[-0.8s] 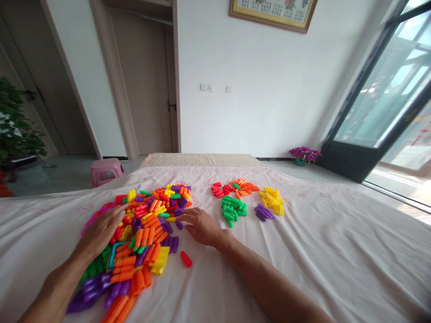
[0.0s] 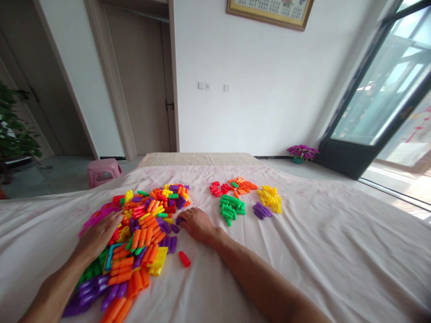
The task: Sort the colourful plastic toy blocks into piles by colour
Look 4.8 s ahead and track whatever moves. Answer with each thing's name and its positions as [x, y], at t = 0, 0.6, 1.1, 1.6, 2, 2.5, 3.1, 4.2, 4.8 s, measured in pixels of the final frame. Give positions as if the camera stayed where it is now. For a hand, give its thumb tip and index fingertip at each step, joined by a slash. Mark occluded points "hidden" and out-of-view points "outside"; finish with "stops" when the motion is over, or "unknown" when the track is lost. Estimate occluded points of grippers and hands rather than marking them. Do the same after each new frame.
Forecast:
heap of mixed colourful blocks: [133, 240] [133, 240] [149, 225] [154, 216] [152, 215] [155, 221] stops
purple double block: [180, 220] [253, 214] [253, 214] [253, 214] [253, 214] [253, 214] [253, 214] hidden hidden
long orange block: [116, 310] [116, 310] [137, 322] [151, 284] stops
left hand: [118, 218]/[122, 213] [99, 237]/[106, 219] [150, 260]/[145, 231] [171, 266]/[170, 233] [175, 252]/[184, 233] [110, 216]/[103, 207] [115, 218]/[110, 217] stops
right hand: [180, 223]/[177, 221] [255, 199]/[251, 196] [167, 297]/[172, 231] [176, 247]/[185, 210] [197, 211]/[191, 208] [193, 219]/[187, 211] [197, 224]/[194, 219] [247, 208]/[245, 209] [200, 230]/[201, 226]

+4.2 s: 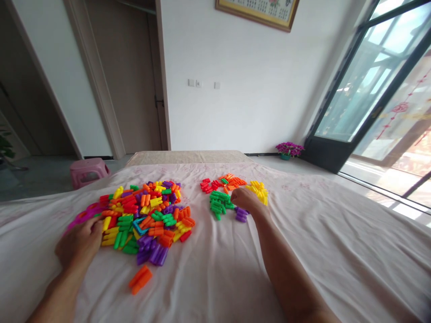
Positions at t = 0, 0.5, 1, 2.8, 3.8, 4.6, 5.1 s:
orange double block: [189, 222] [191, 220] [234, 184] hidden hidden hidden hidden
wide orange block: [182, 214] [182, 214] [182, 214] [182, 214] [230, 182] hidden hidden
small orange block: hidden hidden hidden hidden [178, 216] [180, 216] [213, 187]
right hand: [236, 202]/[233, 203] [190, 225]/[192, 222] [230, 189]/[229, 188] unknown

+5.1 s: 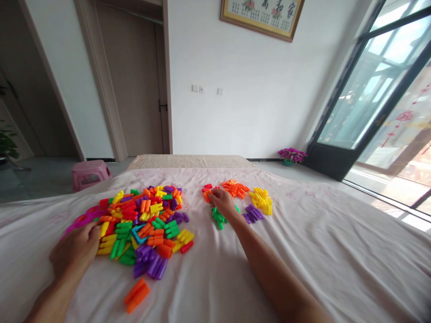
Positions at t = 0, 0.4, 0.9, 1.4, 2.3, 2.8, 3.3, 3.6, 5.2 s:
small orange block: [215, 193] [233, 187] hidden hidden hidden hidden hidden hidden hidden
green triple block: [172, 230] [172, 230] [172, 230] [190, 212] hidden hidden hidden hidden hidden
yellow triple block: [185, 237] [185, 237] [185, 237] [185, 237] [185, 237] [207, 206] [258, 191] hidden hidden
purple block: [182, 217] [182, 217] [182, 217] [182, 217] [182, 217] [182, 217] [182, 217] [182, 217] [251, 213]
right hand: [208, 195]/[209, 200] [231, 189]/[231, 186] [174, 234]/[170, 219] [192, 211]/[190, 209] [197, 231]/[185, 220] [205, 214]/[203, 202] [257, 193]/[258, 186] [215, 200]/[210, 197] [246, 199]/[243, 202]

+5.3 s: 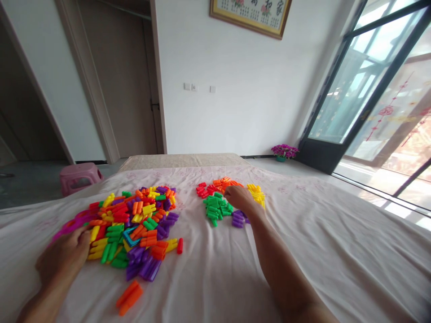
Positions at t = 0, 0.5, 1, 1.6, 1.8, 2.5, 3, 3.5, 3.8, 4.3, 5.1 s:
purple block: [173, 216] [173, 216] [173, 225] [245, 213] [246, 212] hidden hidden hidden hidden hidden hidden
right hand: [228, 195]/[227, 199] [177, 227]/[168, 215] [180, 229]/[174, 223] [237, 206]/[232, 204] [240, 203]/[237, 203] [176, 227]/[169, 221] [228, 198]/[225, 197] [242, 202]/[241, 199] [236, 197]/[233, 196] [173, 235]/[161, 229] [170, 247]/[168, 231]

